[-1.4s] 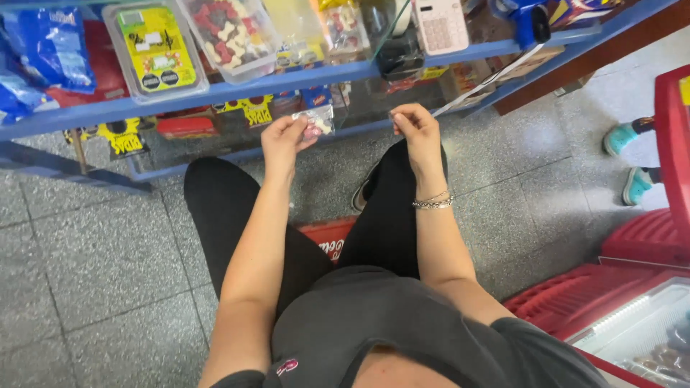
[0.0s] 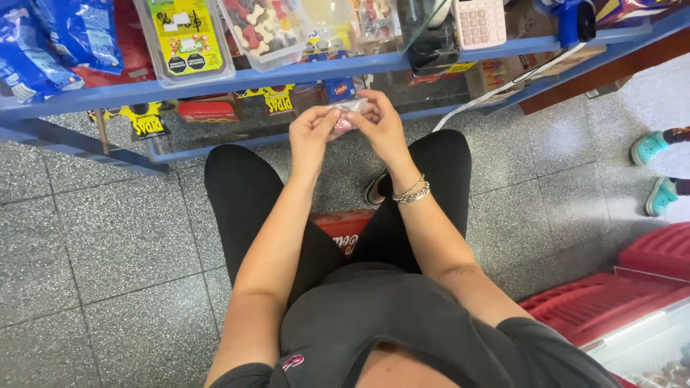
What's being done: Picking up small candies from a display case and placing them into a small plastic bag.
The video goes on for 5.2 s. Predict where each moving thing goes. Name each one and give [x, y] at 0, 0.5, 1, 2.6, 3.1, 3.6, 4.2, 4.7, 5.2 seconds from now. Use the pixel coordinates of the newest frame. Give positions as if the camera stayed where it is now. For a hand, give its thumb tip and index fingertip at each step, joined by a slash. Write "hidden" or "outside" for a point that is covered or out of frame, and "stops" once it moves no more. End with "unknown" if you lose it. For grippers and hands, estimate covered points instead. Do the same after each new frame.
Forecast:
small clear bag filled with candies: [345, 116] [345, 121] [373, 0] [378, 23] stops
small empty clear plastic bag: hidden hidden hidden [312, 17] [317, 17] [338, 43] [380, 95] [356, 121] [354, 122]
left hand: [341, 113]/[339, 109] [348, 124]/[338, 107] [393, 25]/[398, 15] [312, 42]/[317, 36] [318, 40]/[324, 23] [331, 38]/[335, 38] [352, 83]/[357, 82] [335, 113]/[337, 108] [336, 116]/[340, 113]
right hand: [347, 115]/[358, 95] [372, 114]/[367, 113] [389, 105]/[380, 104] unknown

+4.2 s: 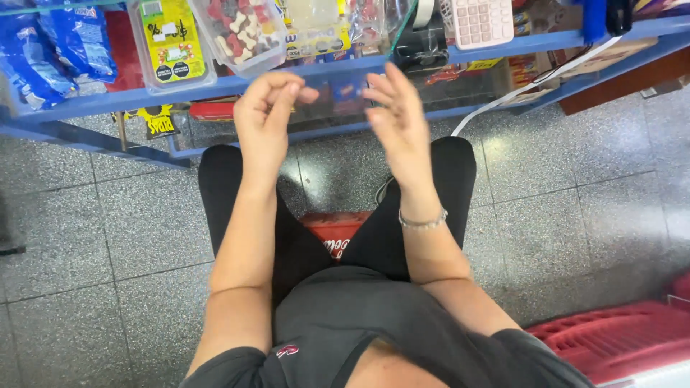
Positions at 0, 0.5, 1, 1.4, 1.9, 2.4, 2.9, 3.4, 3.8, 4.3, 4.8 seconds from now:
small empty clear plastic bag: [329, 95] [329, 120] [332, 120] [329, 120] [338, 124] [330, 116] [327, 121] [328, 122] [332, 117] [329, 118] [329, 107]
left hand: [296, 83]/[303, 81] [309, 111]/[311, 106] [314, 114]/[318, 111] [317, 113]/[321, 112] [323, 121]/[323, 112] [315, 115]/[315, 113] [315, 115]/[314, 122] [318, 114]/[317, 114] [316, 116]/[323, 109] [316, 120]/[317, 111] [311, 113]/[313, 108]
right hand: [383, 115]/[392, 75] [348, 109]/[341, 95] [341, 113]/[340, 108] [341, 112]/[341, 114] [348, 111]/[347, 114] [345, 107]/[345, 122] [346, 114]/[346, 125] [345, 111]/[345, 114] [341, 109]/[340, 108] [341, 107]/[341, 111] [348, 103]/[345, 118]

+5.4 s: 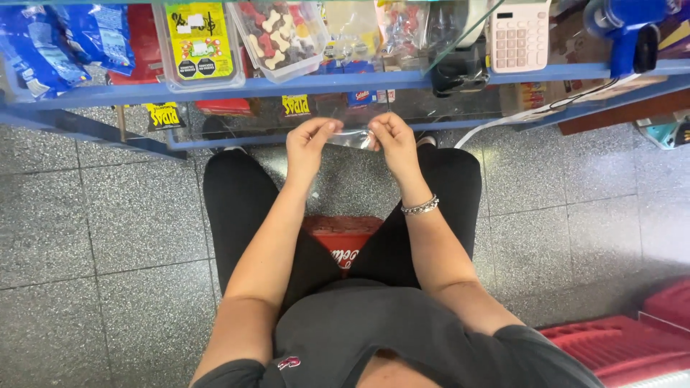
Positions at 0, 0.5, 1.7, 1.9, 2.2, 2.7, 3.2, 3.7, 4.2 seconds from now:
left hand: [334, 123]/[339, 122] [343, 130]/[343, 128] [344, 129]/[343, 132] [346, 132]/[347, 133] [341, 130]/[343, 126] stops
right hand: [373, 124]/[370, 123] [364, 131]/[363, 130] [370, 124]/[366, 136] [366, 127]/[363, 133] [365, 124]/[364, 141] [360, 133]/[360, 137] [361, 130]/[362, 133] [362, 127]/[367, 138] [368, 125]/[368, 134]

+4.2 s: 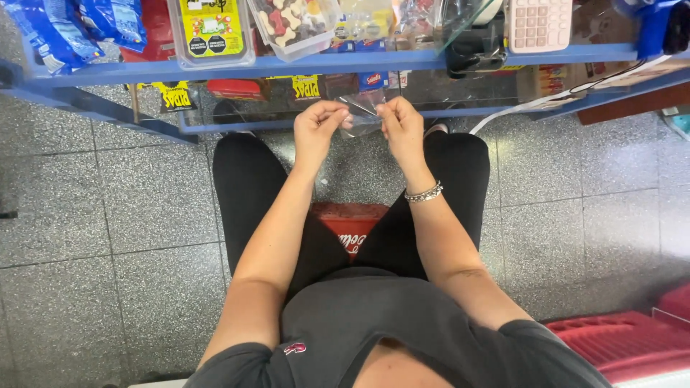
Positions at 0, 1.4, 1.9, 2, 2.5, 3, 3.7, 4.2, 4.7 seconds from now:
small empty clear plastic bag: [363, 111] [356, 124] [358, 127] [357, 133] [358, 142] [355, 128] [364, 131] [373, 124] [378, 110]
left hand: [347, 111]/[347, 105] [355, 113]/[356, 108] [357, 120]/[353, 117] [359, 121]/[353, 119] [359, 125]/[356, 120] [354, 120]/[359, 116] [360, 125]/[361, 121] [354, 122]/[356, 115] [361, 114]/[365, 108]
right hand: [379, 106]/[379, 115] [367, 118]/[363, 113] [356, 129]/[361, 115] [356, 127]/[360, 120] [362, 123]/[367, 125] [361, 123]/[361, 117] [364, 118]/[364, 102] [389, 119]/[388, 118] [388, 113]/[388, 114]

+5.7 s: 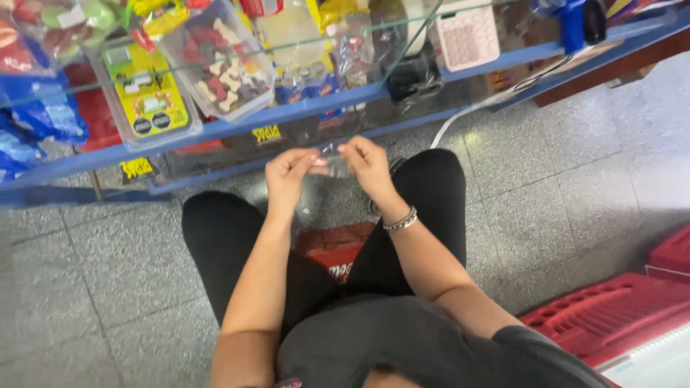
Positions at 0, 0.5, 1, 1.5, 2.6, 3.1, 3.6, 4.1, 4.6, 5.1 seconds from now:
small empty clear plastic bag: [333, 161] [324, 157] [321, 150] [320, 148] [319, 138] [317, 144] [323, 159] [326, 163] [327, 154] [322, 146]
left hand: [315, 152]/[317, 151] [320, 155]/[317, 154] [303, 148]/[304, 143] [307, 151]/[307, 149] [307, 146]/[303, 143] [323, 159]/[319, 153] [320, 154]/[319, 150] [325, 162]/[321, 149] [322, 159]/[319, 153] [320, 159]/[324, 158]
right hand: [340, 144]/[342, 156] [340, 146]/[343, 156] [334, 151]/[337, 152] [337, 148]/[337, 151] [336, 148]/[340, 133] [321, 163]/[320, 134] [331, 156]/[334, 151] [326, 166]/[329, 160] [332, 154]/[340, 147] [331, 157]/[327, 154]

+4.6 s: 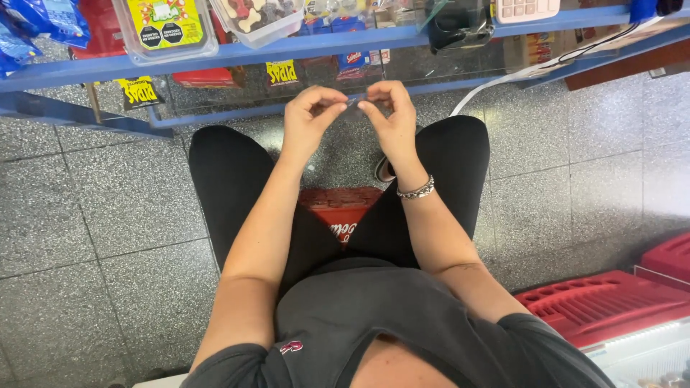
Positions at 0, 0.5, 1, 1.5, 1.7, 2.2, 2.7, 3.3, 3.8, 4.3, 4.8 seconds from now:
small empty clear plastic bag: [354, 101] [350, 90] [355, 99] [352, 105] [360, 100] [352, 92] [352, 104] [354, 108] [354, 107] [349, 119] [358, 112]
left hand: [348, 106]/[346, 98] [347, 105]/[352, 104] [355, 109]/[359, 109] [354, 107]/[349, 96] [354, 114]/[348, 93] [339, 99]/[340, 92] [344, 98]/[349, 95] [342, 107]/[348, 101] [341, 103]/[341, 108] [344, 106]/[340, 112] [358, 125]/[353, 98]
right hand: [359, 102]/[369, 95] [358, 105]/[354, 101] [361, 105]/[359, 104] [353, 113]/[354, 104] [367, 101]/[370, 98] [371, 101]/[368, 101] [372, 97]/[368, 96] [368, 100]/[364, 98] [368, 99]/[368, 113] [363, 100]/[366, 118] [359, 107]/[358, 110]

